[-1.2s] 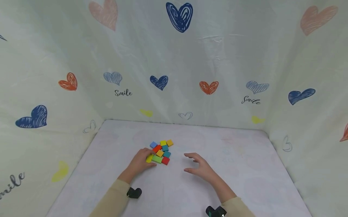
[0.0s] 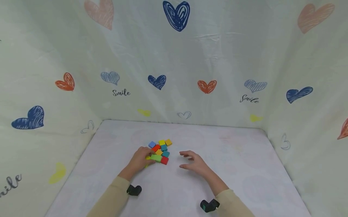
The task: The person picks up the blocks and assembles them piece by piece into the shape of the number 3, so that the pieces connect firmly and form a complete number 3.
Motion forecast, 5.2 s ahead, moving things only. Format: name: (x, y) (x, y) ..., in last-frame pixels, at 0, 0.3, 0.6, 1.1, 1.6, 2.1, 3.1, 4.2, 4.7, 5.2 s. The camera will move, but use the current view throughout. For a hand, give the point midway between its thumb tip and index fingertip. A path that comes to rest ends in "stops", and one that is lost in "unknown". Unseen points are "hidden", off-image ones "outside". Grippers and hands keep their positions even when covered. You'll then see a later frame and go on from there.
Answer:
light green rectangular block: (156, 158) (161, 155) (168, 152) (181, 153) (188, 158) (191, 159) stops
left hand: (153, 160) (158, 157) (164, 155) (178, 156) (185, 160) (188, 162) (187, 162) (165, 155) (153, 153) (146, 153)
right hand: (178, 160) (182, 158) (188, 155) (194, 154) (195, 157) (193, 160) (193, 162) (175, 151) (163, 150) (155, 146)

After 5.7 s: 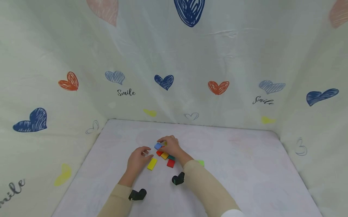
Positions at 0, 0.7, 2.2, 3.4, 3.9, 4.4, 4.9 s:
blue square block: (158, 146) (159, 146) (182, 147) (208, 157) (211, 162) stops
left hand: (149, 155) (148, 155) (168, 157) (194, 164) stops
right hand: (155, 147) (154, 147) (178, 148) (205, 157) (208, 163) stops

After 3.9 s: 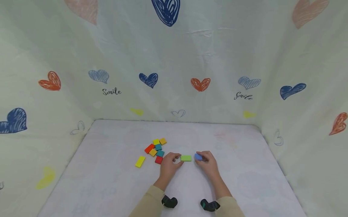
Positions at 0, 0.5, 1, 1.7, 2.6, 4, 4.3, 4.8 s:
left hand: (180, 160) (179, 160) (180, 160) (180, 160) (181, 161) (165, 156) (157, 155) (148, 158)
right hand: (195, 158) (194, 159) (194, 160) (193, 160) (193, 161) (178, 155) (169, 154) (159, 154)

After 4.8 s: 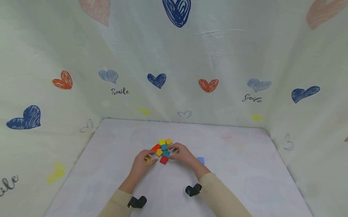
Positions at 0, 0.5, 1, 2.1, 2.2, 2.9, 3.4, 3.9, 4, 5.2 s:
teal square block: (166, 154) (166, 154) (167, 156) (179, 153) (183, 153) (200, 149) (205, 151) (205, 154) stops
left hand: (154, 158) (152, 160) (152, 160) (168, 158) (171, 159) (186, 161) stops
right hand: (165, 154) (163, 156) (162, 158) (176, 154) (179, 153) (198, 151) (204, 153) stops

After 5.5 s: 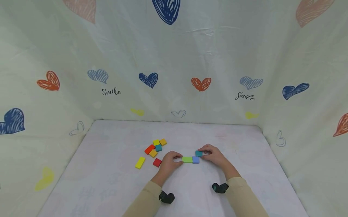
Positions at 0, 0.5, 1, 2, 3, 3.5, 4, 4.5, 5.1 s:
teal square block: (159, 148) (159, 148) (159, 148) (159, 148) (158, 149) (160, 153) (161, 154) (167, 153) (181, 151)
left hand: (181, 161) (181, 162) (180, 157) (152, 153) (141, 154) (143, 155) (146, 156) (151, 155) (167, 154)
right hand: (198, 155) (198, 155) (196, 152) (166, 150) (154, 153) (155, 155) (157, 157) (163, 155) (178, 152)

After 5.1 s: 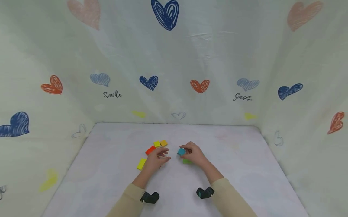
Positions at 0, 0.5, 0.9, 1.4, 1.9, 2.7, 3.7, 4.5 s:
teal square block: (182, 152) (193, 156) (201, 158) (203, 164) (202, 166) stops
left hand: (168, 155) (178, 157) (180, 158) (180, 161) (181, 162) (181, 162) (182, 162) (180, 160)
right hand: (178, 153) (190, 157) (198, 159) (201, 164) (199, 167) (201, 168) (201, 169) (202, 162)

